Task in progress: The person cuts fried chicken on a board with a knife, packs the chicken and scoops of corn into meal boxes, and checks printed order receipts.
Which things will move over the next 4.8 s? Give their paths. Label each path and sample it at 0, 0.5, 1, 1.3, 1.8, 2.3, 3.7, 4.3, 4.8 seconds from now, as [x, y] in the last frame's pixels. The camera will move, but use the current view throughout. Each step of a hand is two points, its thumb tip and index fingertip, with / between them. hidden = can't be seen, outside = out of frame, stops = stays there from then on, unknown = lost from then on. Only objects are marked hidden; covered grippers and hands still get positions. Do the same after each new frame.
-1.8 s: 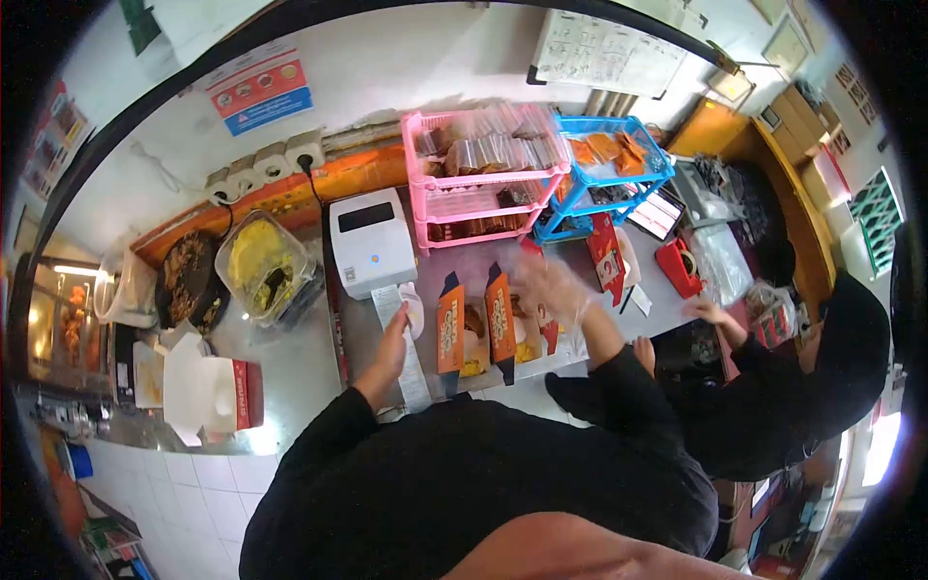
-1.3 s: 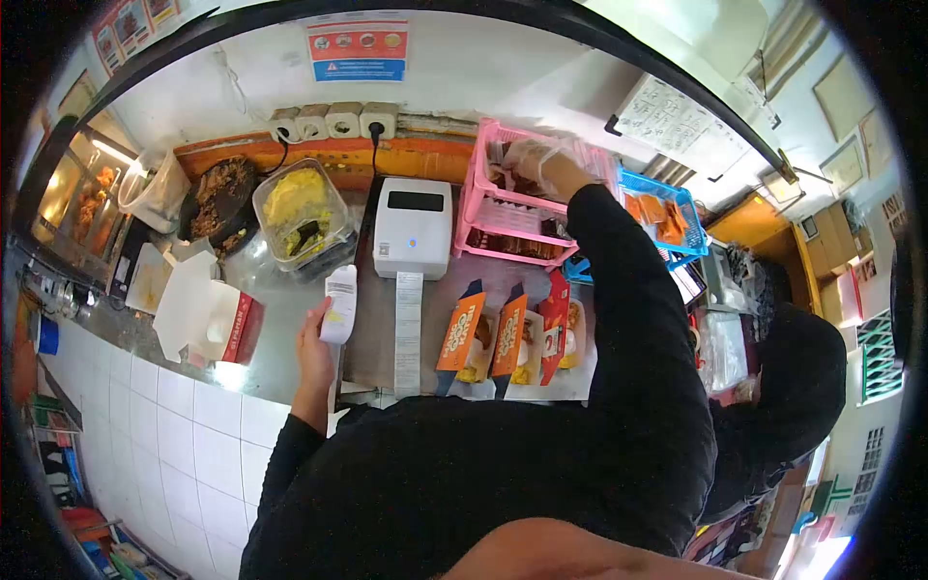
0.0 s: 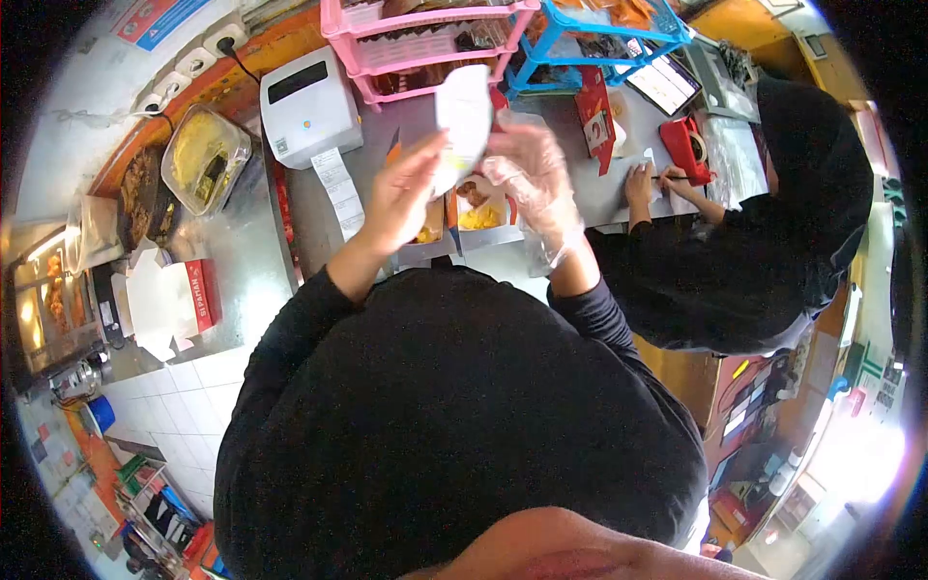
white order receipt with yellow highlights: [463, 123] [530, 236] [476, 240] hidden hidden hidden hidden hidden hidden
red and white meal box with rice: [173, 300] [173, 300] [173, 300] [173, 300] [173, 300] [184, 306] [130, 331] stops
orange meal box with chicken and corn: [480, 207] [479, 184] [468, 182] [414, 188] [414, 188] [414, 188] hidden hidden hidden
left hand: [425, 164]/[440, 138] [470, 223]/[436, 172] [459, 210]/[442, 173] [290, 302]/[315, 274] [175, 362]/[184, 359] [175, 334]/[181, 328] [76, 419]/[73, 413] [69, 403]/[68, 401] [48, 421]/[45, 419]
right hand: [490, 168]/[501, 148] [533, 243]/[534, 234] [488, 239]/[490, 234] [507, 242]/[515, 246] [154, 296]/[156, 266] [180, 268]/[191, 258] [54, 403]/[57, 409] [49, 409]/[51, 400] [52, 430]/[39, 409]

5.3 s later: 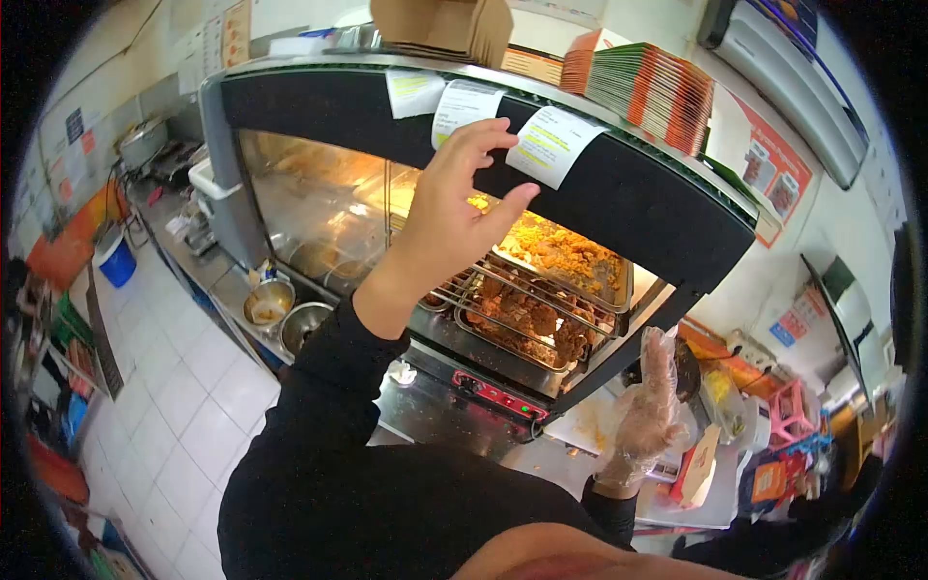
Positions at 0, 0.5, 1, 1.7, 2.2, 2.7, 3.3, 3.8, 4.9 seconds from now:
white order receipt with yellow highlights: [552, 145] [573, 165] [499, 259] [410, 288] [292, 321] [238, 377] [245, 385] [259, 378] [582, 421]
piece of fried chicken: hidden hidden hidden hidden hidden hidden [506, 277] [503, 275] [710, 461]
left hand: [527, 194]/[514, 139] [559, 193]/[548, 133] [482, 304]/[499, 243] [402, 328]/[402, 271] [287, 343]/[279, 313] [237, 396]/[226, 375] [241, 400]/[232, 381] [254, 391]/[247, 372] [569, 428]/[580, 406]
right hand: [687, 431]/[661, 344] [644, 421]/[618, 353] [597, 397]/[577, 344] [544, 377]/[543, 356] [510, 319]/[522, 304] [455, 259]/[458, 242] [473, 271]/[474, 259] [477, 274]/[478, 266] [709, 456]/[722, 442]

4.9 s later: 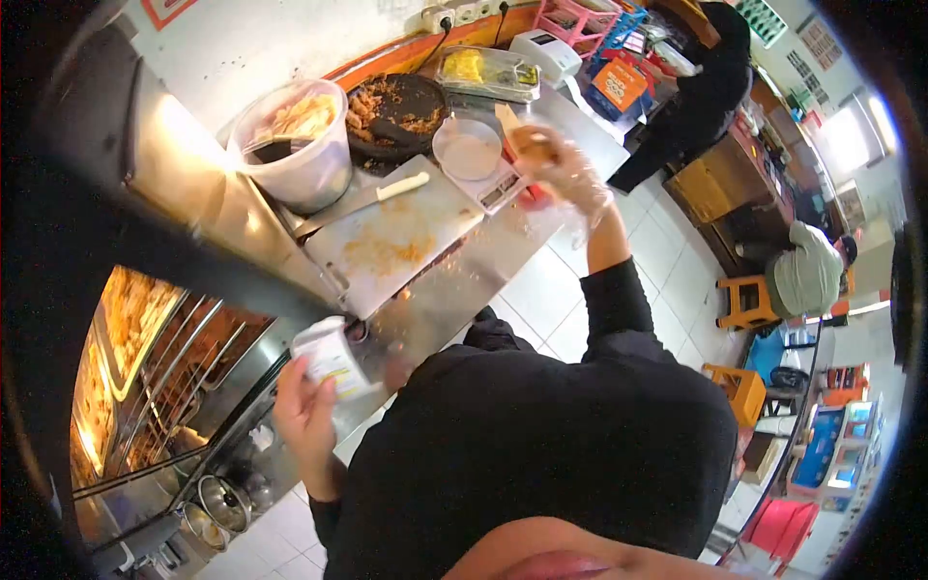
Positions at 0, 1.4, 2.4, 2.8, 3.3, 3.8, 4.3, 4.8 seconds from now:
white order receipt with yellow highlights: [331, 360] [391, 147] [340, 181] [383, 158] [458, 129] [575, 86] [587, 72] [576, 69]
red and white meal box with rice: [528, 177] [528, 177] [528, 177] [528, 177] [528, 177] [528, 177] [528, 177] [562, 155]
small green garnish portion: hidden hidden hidden hidden [559, 51] [600, 113] [585, 121] [572, 128]
left hand: [330, 383]/[309, 356] [328, 197]/[370, 146] [321, 211]/[327, 181] [362, 191]/[365, 157] [443, 149]/[441, 135] [540, 91]/[556, 80] [557, 79]/[569, 70] [541, 77]/[559, 67]
right hand: [518, 170]/[518, 138] [378, 69]/[360, 50] [262, 152]/[256, 153] [300, 106]/[283, 99] [526, 80]/[521, 74] [569, 114]/[560, 95] [542, 126]/[530, 108] [540, 139]/[522, 131]

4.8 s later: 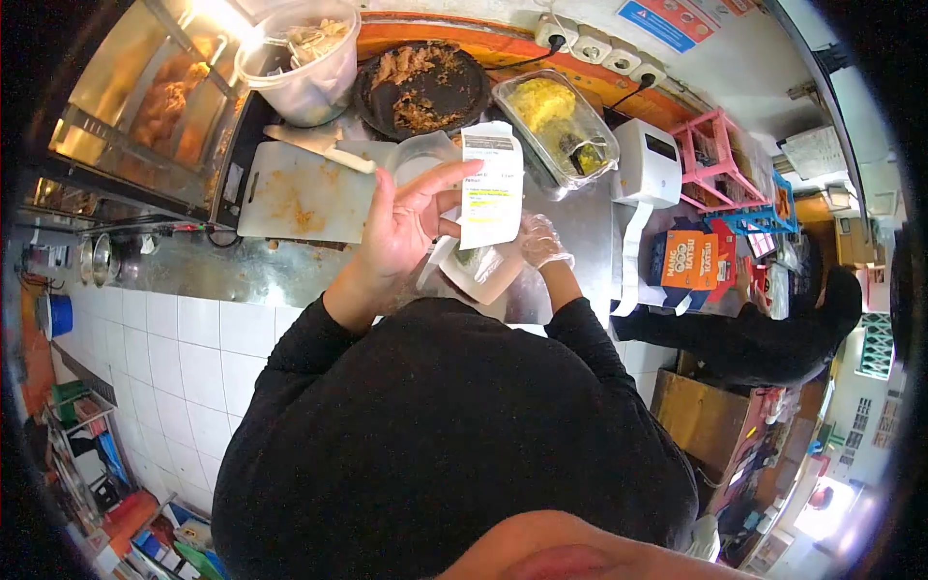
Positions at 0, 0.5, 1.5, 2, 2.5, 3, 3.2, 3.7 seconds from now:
white order receipt with yellow highlights: [490, 186] [516, 178] [646, 222] [674, 236] [655, 238] [718, 259] [748, 265] [632, 299]
red and white meal box with rice: [483, 265] [489, 244] [650, 258] [687, 264] stops
piece of fried chicken: [508, 223] [510, 227] [649, 240] [682, 247] stops
small green garnish portion: [495, 251] [499, 245] [657, 264] [685, 263] stops
left hand: [371, 166]/[481, 166] [425, 169]/[491, 163] [653, 244]/[648, 238] [676, 245]/[668, 246] [644, 234]/[645, 238] [714, 250]/[711, 252] [745, 264]/[745, 267] [710, 287]/[699, 260]
right hand: [517, 229]/[507, 206] [533, 228]/[527, 209] [648, 227]/[643, 223] [684, 203]/[685, 198] [687, 202]/[688, 194] [704, 265]/[709, 257] [739, 282]/[739, 268] [634, 299]/[631, 294]

